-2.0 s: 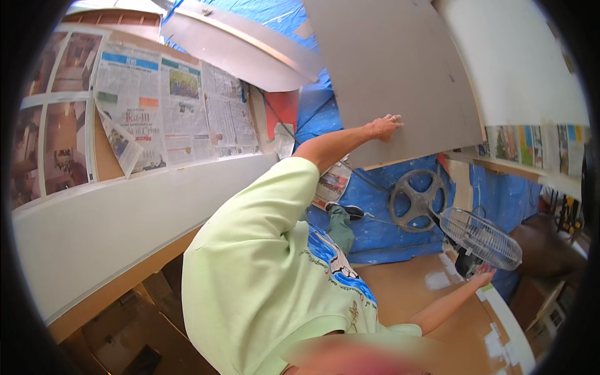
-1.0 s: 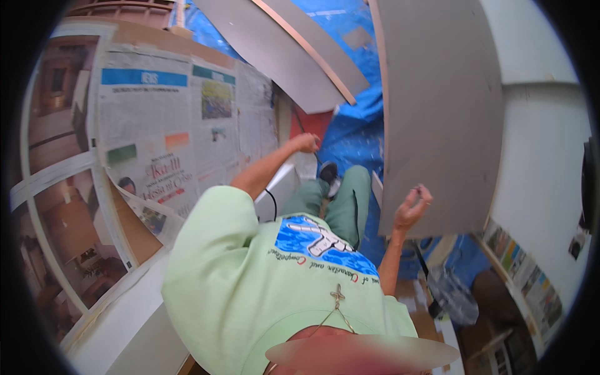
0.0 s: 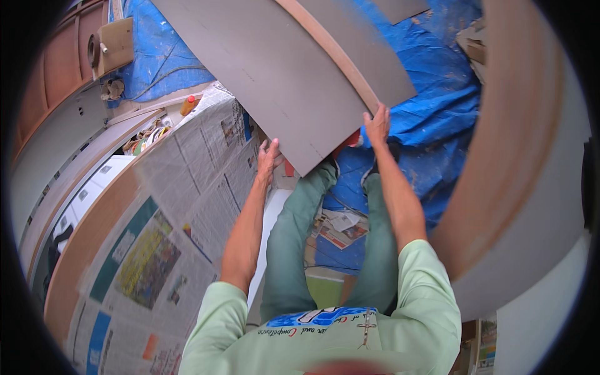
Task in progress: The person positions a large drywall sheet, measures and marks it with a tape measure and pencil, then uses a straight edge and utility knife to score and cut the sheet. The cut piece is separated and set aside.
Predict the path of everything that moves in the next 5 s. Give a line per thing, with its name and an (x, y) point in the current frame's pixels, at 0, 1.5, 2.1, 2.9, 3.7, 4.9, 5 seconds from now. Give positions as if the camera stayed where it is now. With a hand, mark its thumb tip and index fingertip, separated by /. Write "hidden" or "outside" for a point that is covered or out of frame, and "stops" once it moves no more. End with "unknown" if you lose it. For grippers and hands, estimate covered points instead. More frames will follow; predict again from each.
right hand: (365, 113)/(379, 102) (161, 58)/(197, 23) unknown

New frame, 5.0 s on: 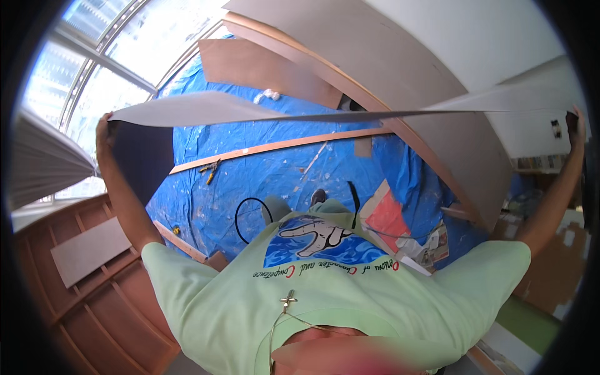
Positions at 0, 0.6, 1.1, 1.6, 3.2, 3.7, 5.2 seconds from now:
large flexible gray sheet: (300, 116) outside (490, 118) (417, 106) (295, 129) (276, 94) (368, 91)
right hand: (574, 103)/(570, 104) (580, 184)/(579, 177) (500, 219)/(498, 214) (434, 199)/(430, 198) (438, 199)/(424, 183) (415, 194)/(398, 176) (358, 145)/(345, 147)

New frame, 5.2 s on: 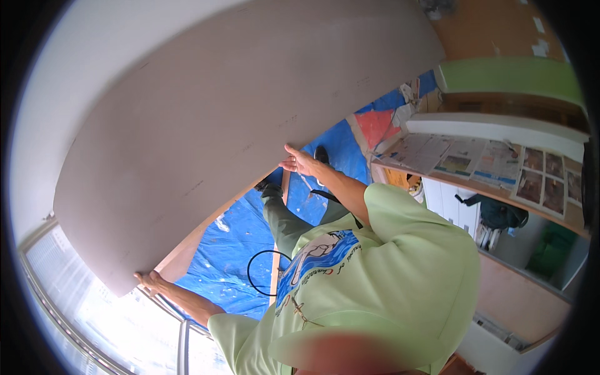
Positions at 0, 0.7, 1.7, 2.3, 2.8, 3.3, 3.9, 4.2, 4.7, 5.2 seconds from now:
large flexible gray sheet: (225, 117) (369, 35) stops
yellow tape measure: hidden hidden hidden (321, 304) (321, 304) (321, 304) (311, 300) (324, 303) (380, 303) (386, 278)
left hand: (132, 272)/(134, 267) (160, 233)/(161, 234) (378, 275)/(385, 276) (328, 221)/(329, 206) (365, 310)/(365, 305) (349, 291)/(348, 288) (312, 298)/(312, 297) (330, 307)/(330, 302) (383, 300)/(380, 295) (387, 274)/(379, 270)
right hand: (285, 145)/(282, 155) (363, 187)/(362, 191) (388, 269)/(396, 243) (341, 281)/(343, 278) (324, 301)/(322, 298) (310, 308)/(309, 308) (305, 295)/(311, 299) (316, 301)/(320, 297) (378, 303)/(379, 301) (406, 270)/(408, 271)

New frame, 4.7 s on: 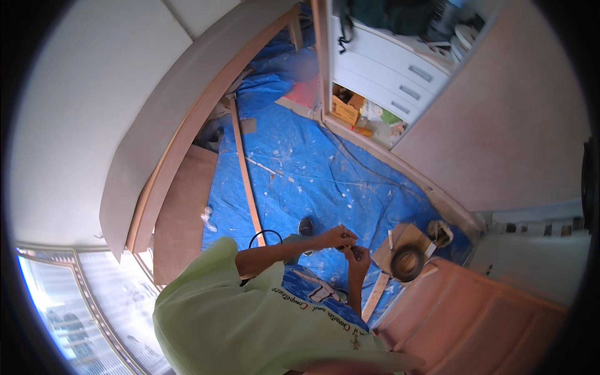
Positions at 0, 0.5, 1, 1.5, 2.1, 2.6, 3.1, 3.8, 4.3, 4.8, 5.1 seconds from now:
yellow tape measure: (351, 247) (264, 165) (219, 78) (189, 68) (185, 54) (174, 62) (171, 72) (162, 91) (164, 88) stops
left hand: (354, 241)/(355, 238) (271, 163)/(274, 170) (225, 85)/(230, 89) (196, 77)/(198, 81) (189, 65)/(190, 69) (176, 81)/(177, 85) (172, 74)/(171, 79) (165, 89)/(163, 95) (168, 90)/(164, 97) (169, 88)/(166, 93) (170, 86)/(167, 91)
right hand: (347, 248)/(355, 248) (293, 145)/(301, 146) (268, 15)/(271, 16) (264, 4)/(256, 9) (217, 26)/(219, 27) (226, 23)/(227, 24) (233, 21)/(235, 22) (233, 19)/(236, 20) unknown

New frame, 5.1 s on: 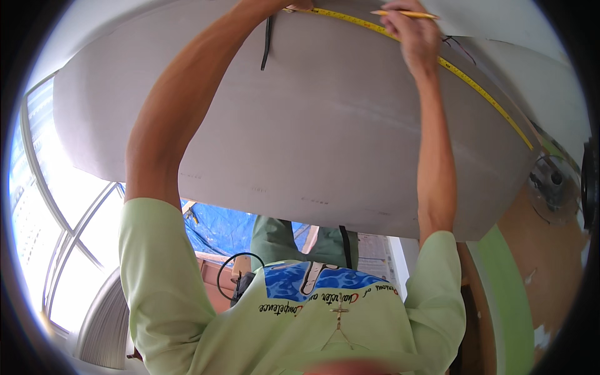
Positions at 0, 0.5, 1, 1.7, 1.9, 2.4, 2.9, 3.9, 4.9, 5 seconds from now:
yellow tape measure: (296, 7) (297, 9) (298, 8) (299, 8) (299, 7) (299, 7) (301, 6) (299, 3) (266, 226) (268, 223)
yellow pencil: (406, 14) (372, 12) (371, 10) (373, 11) (373, 10) (373, 9) (374, 9) (439, 71) (409, 238) (406, 236)
left hand: (305, 7)/outside (305, 8)/(291, 2) (302, 6)/(293, 2) (302, 7)/(295, 1) (303, 6)/(295, 1) (307, 9)/(297, 0) (309, 9)/outside (313, 1)/(292, 1) (269, 216)/(257, 212) (269, 214)/(258, 211)
right hand: (388, 10)/(386, 9) (362, 9)/(360, 12) (359, 10)/(358, 12) (360, 11)/(358, 12) (360, 11)/(358, 11) (361, 10)/(359, 10) (361, 9)/(359, 9) (440, 61)/(429, 54) (417, 235)/(411, 231) (412, 233)/(405, 232)

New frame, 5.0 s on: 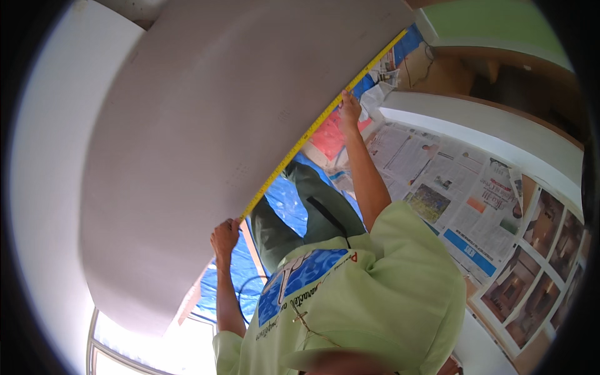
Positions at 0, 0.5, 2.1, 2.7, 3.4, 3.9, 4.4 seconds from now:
yellow tape measure: (234, 224) (231, 224) (232, 209) (230, 207) (233, 206) (214, 202) (154, 169)
yellow pencil: (346, 97) hidden (252, 180) (249, 179) (248, 177) (251, 153) (221, 152)
left hand: (237, 219)/(234, 226) (235, 216)/(232, 220) (233, 207)/(229, 211) (231, 205)/(226, 207) (233, 204)/(227, 205) (218, 196)/(215, 198) (157, 165)/(156, 170)
right hand: (344, 89)/(341, 97) (347, 93)/(344, 96) (248, 187)/(252, 183) (244, 185)/(247, 183) (243, 181)/(248, 180) (241, 160)/(245, 157) (212, 156)/(217, 155)

